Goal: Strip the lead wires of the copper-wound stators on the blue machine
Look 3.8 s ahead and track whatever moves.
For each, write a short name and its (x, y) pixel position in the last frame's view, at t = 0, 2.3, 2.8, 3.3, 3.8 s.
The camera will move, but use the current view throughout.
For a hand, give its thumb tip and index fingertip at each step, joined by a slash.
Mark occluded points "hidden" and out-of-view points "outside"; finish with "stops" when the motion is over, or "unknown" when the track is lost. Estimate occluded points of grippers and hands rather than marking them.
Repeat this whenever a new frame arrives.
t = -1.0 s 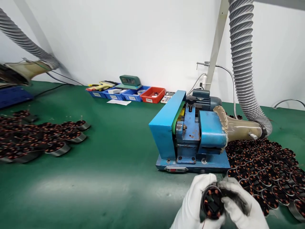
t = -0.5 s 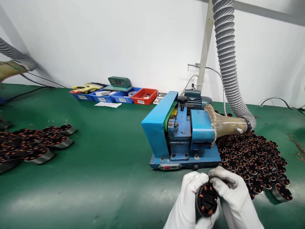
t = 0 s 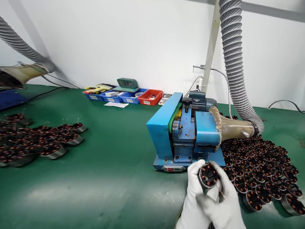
copper-wound stator: (208, 176) hidden (45, 161) stops
copper-wound stator: hidden (211, 213) (212, 219) (208, 179) (209, 158)
left hand: (212, 183)/(201, 164) outside/(199, 190) outside/(213, 198) (210, 185)/(201, 168) (210, 159)/(203, 153)
right hand: (204, 184)/(208, 166) outside/(206, 223) (210, 195)/(209, 194) (202, 187)/(209, 167) (202, 159)/(206, 150)

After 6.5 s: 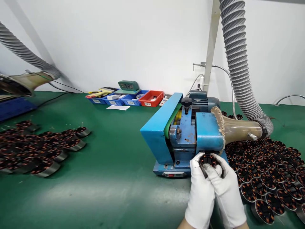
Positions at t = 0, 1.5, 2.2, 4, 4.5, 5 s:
copper-wound stator: (209, 163) (209, 187) (221, 225) (211, 227) hidden hidden
copper-wound stator: (234, 182) (234, 182) (234, 182) (234, 182) (234, 182) (224, 212)
left hand: (211, 165)/(202, 157) (216, 189)/(203, 170) (226, 228)/(218, 196) unknown
right hand: (205, 163)/(207, 156) (208, 188)/(209, 174) (229, 184)/(229, 182) (224, 227)/(218, 224) (221, 216)/(219, 206) (226, 219)/(225, 217)

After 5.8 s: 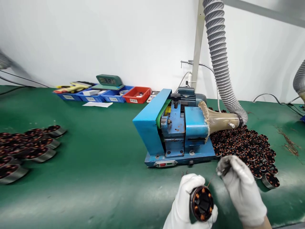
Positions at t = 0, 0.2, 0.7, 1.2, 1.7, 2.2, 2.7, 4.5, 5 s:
copper-wound stator: (202, 203) (205, 197) (197, 163) (197, 149) (197, 153) (199, 172) hidden (196, 155) (196, 148)
left hand: (209, 206)/(204, 184) (208, 201)/(207, 181) (202, 166)/(193, 154) (193, 148)/(194, 145) (201, 156)/(195, 150) (207, 179)/(197, 161) unknown
right hand: (231, 162)/(226, 161) (205, 180)/(204, 180) (190, 175)/(196, 157) (192, 150)/(195, 143) (193, 157)/(196, 149) (198, 181)/(200, 162) (220, 165)/(217, 160) (193, 157)/(197, 150) (192, 149)/(195, 145)

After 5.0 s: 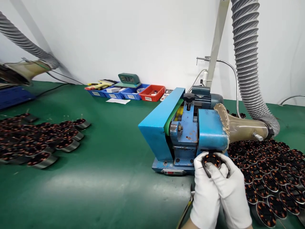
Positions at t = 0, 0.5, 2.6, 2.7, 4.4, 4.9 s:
copper-wound stator: (212, 163) (212, 162) (212, 162) (211, 179) (63, 152) (63, 152)
right hand: (207, 163)/(210, 156) (208, 168)/(212, 160) (204, 171)/(211, 159) (202, 187)/(211, 168) (246, 197)/(248, 193) unknown

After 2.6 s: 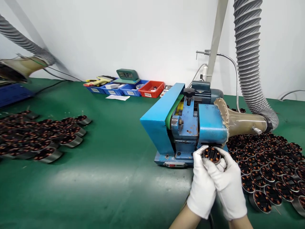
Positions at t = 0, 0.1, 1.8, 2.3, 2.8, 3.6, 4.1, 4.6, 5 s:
copper-wound stator: (212, 156) (211, 172) (70, 147) stops
copper-wound stator: (247, 183) (247, 183) (247, 183) hidden hidden (213, 156) (216, 201) (221, 219) (221, 214)
left hand: (217, 164)/(206, 154) (210, 168)/(207, 162) unknown
right hand: (205, 164)/(211, 153) (202, 179)/(211, 161) (244, 188)/(246, 184) unknown

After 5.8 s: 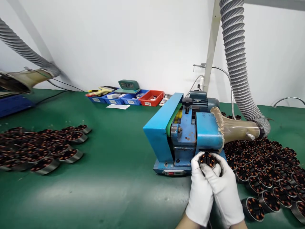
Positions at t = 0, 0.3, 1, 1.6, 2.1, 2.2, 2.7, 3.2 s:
copper-wound stator: (208, 162) (208, 160) (212, 198) (208, 174) (208, 161) (208, 160) (207, 162) (213, 193)
left hand: (213, 162)/(201, 156) (213, 161)/(203, 155) (218, 209)/(211, 185) (214, 175)/(202, 164) (198, 155)/(202, 155) (205, 160)/(203, 157) (208, 161)/(203, 156) unknown
right hand: (204, 165)/(208, 155) (204, 163)/(207, 156) (219, 189)/(213, 177) (203, 179)/(209, 165) (203, 161)/(207, 155) (204, 165)/(207, 158) (202, 164)/(207, 157) (213, 197)/(217, 180)

